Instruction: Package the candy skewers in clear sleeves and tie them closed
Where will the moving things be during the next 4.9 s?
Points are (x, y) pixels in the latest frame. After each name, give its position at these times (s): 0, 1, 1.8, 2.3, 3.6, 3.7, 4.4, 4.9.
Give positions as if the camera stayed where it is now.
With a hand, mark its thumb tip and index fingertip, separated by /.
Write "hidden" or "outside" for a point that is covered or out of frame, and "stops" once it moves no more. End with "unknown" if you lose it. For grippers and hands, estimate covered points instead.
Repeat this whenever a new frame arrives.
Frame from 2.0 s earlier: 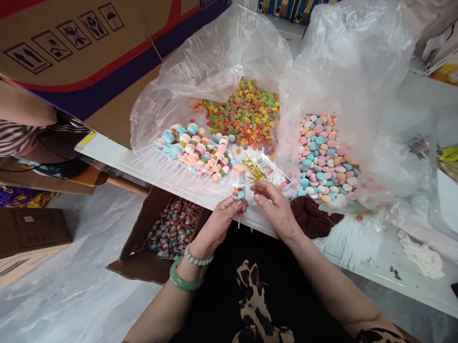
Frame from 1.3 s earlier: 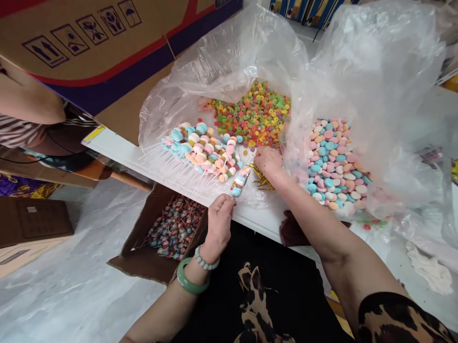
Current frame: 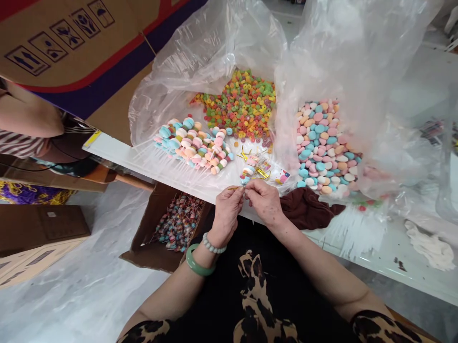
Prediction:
sleeved marshmallow skewer: (247, 174) (247, 270) (230, 208) hidden hidden hidden hidden hidden
gold twist tie: (238, 188) hidden (229, 213) hidden hidden hidden hidden hidden
clear printed sleeve: (276, 174) (276, 174) (276, 174) (280, 173) (180, 188) (177, 187) (183, 158) (219, 166)
pastel marshmallow skewer: hidden hidden hidden hidden (216, 144) (215, 144) (227, 169) (242, 171)
left hand: (245, 185)/(242, 195) (237, 237)/(226, 234) (229, 220)/(233, 212) (192, 229)/(188, 214) (191, 178)/(191, 181) (188, 178)/(187, 178) (206, 155)/(207, 155) (239, 160)/(236, 161)
right hand: (248, 191)/(247, 195) (238, 238)/(238, 241) (232, 211)/(235, 219) (284, 169)/(282, 167) (214, 151)/(215, 155) (212, 152)/(215, 154) (247, 190)/(245, 194) (254, 185)/(253, 191)

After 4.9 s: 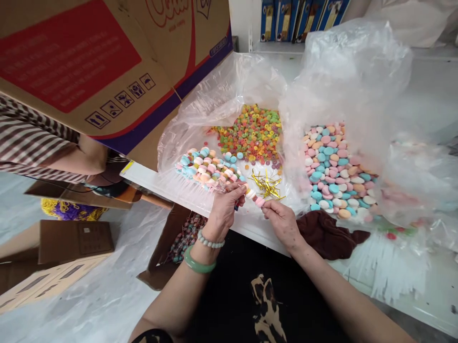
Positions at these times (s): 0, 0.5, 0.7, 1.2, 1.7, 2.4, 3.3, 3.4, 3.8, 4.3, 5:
clear printed sleeve: (230, 192) (248, 143) (248, 148) (247, 157) (246, 170) (247, 175) (248, 183) (249, 187) (248, 192) (266, 200) (268, 200)
pastel marshmallow skewer: (253, 195) (277, 184) (280, 185) (280, 185) (274, 187) (269, 189) (266, 190) (267, 191) (262, 192) (286, 181) (280, 181)
small gummy candy: hidden hidden hidden hidden (254, 170) (255, 173) (256, 178) (258, 180) (257, 180) hidden hidden
left hand: (249, 185)/(246, 186) (244, 154)/(242, 152) (246, 157)/(242, 153) (241, 154)/(244, 152) (256, 169)/(254, 163) (258, 174)/(254, 173) (259, 178)/(260, 177) (260, 180)/(261, 178) (256, 179)/(259, 178) (257, 180)/(268, 182) (266, 192)/(262, 197)
right hand: (264, 209)/(264, 216) (287, 202)/(285, 207) (289, 201)/(287, 207) (289, 202)/(287, 208) (288, 203)/(283, 206) (284, 205)/(281, 210) (281, 205)/(277, 209) (280, 205)/(277, 209) (274, 207)/(273, 212) (272, 204)/(275, 198) (272, 203)/(273, 200)

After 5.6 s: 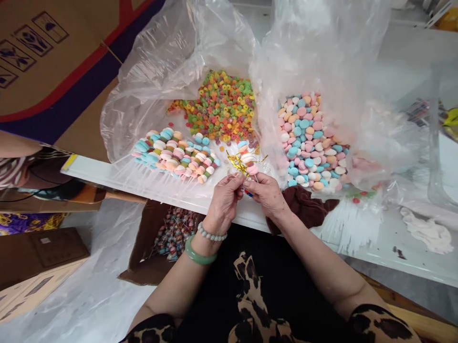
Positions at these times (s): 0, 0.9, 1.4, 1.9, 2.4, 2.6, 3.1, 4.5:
clear printed sleeve: (239, 185) (209, 166) (211, 176) (221, 177) (223, 171) (224, 173) (219, 174) (223, 169)
pastel marshmallow skewer: (248, 160) (245, 178) (239, 188) (231, 182) (222, 171) (224, 173) (219, 174) (223, 169)
left hand: (245, 174)/(241, 180) (210, 167)/(213, 165) (216, 172)/(218, 173) (229, 173)/(232, 177) (234, 171)/(236, 176) (246, 179)/(240, 189) (233, 175)/(240, 180) (221, 182)/(219, 191)
right hand: (244, 180)/(251, 186) (262, 192)/(258, 193) (251, 201)/(256, 212) (240, 197)/(245, 206) (249, 191)/(246, 196) (250, 188)/(244, 179) (244, 198)/(236, 190) (264, 161)/(261, 163)

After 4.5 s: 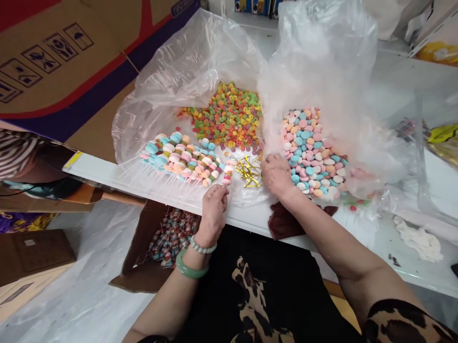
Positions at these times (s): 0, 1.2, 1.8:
clear printed sleeve: (228, 172) (249, 172) (254, 258)
pastel marshmallow skewer: (228, 172) (249, 172) (252, 254)
left hand: (226, 185)/(224, 194) (248, 185)/(242, 196) (245, 226)/(228, 231)
right hand: (267, 167)/(264, 168) (248, 189)/(243, 188) (238, 237)/(231, 232)

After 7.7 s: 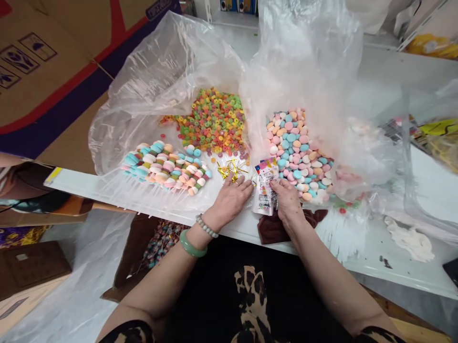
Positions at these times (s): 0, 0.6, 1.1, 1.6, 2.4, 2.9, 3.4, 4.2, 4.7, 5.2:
pile of gold twist ties: (230, 171) (221, 161) (223, 169) stops
stack of printed sleeves: (266, 187) (262, 190) (259, 194) (239, 184) (256, 187) (251, 198) (250, 190) stops
clear printed sleeve: hidden hidden hidden hidden hidden (235, 201) (204, 219) (178, 228) (159, 232) (170, 221)
pastel marshmallow skewer: hidden hidden hidden hidden hidden hidden (201, 176) (201, 176) (200, 184) (219, 184)
left hand: (245, 193)/(254, 189) (241, 179)/(244, 170) (230, 178)/(226, 165) (225, 193)/(225, 198) (234, 212)/(235, 214) (244, 216)/(247, 218) (199, 211)/(203, 215) (171, 223)/(181, 219) (161, 229)/(164, 226) (169, 217)/(174, 215)

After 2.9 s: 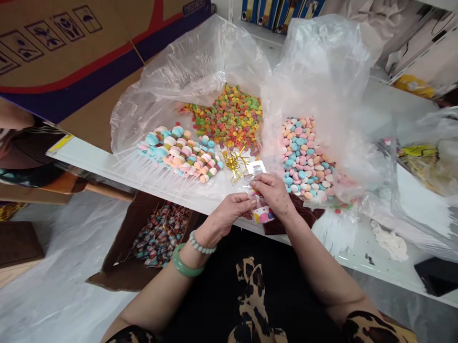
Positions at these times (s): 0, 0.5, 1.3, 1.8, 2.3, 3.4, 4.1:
clear printed sleeve: (250, 189) (219, 203) (192, 210) (173, 211) (188, 200) (196, 192) (214, 186)
pastel marshmallow skewer: hidden (215, 165) (215, 165) (212, 173) (229, 175) (204, 131) (218, 174)
left hand: (261, 201)/(260, 205) (217, 194)/(217, 199) (189, 203)/(194, 202) (175, 208)/(177, 207) (189, 196)/(192, 196) (197, 185)/(201, 191) (216, 177)/(214, 175)
right hand: (252, 183)/(255, 189) (223, 204)/(228, 208) (203, 209)/(206, 214) (198, 193)/(201, 195) (233, 186)/(237, 192) (213, 146)/(210, 144) (222, 187)/(221, 192)

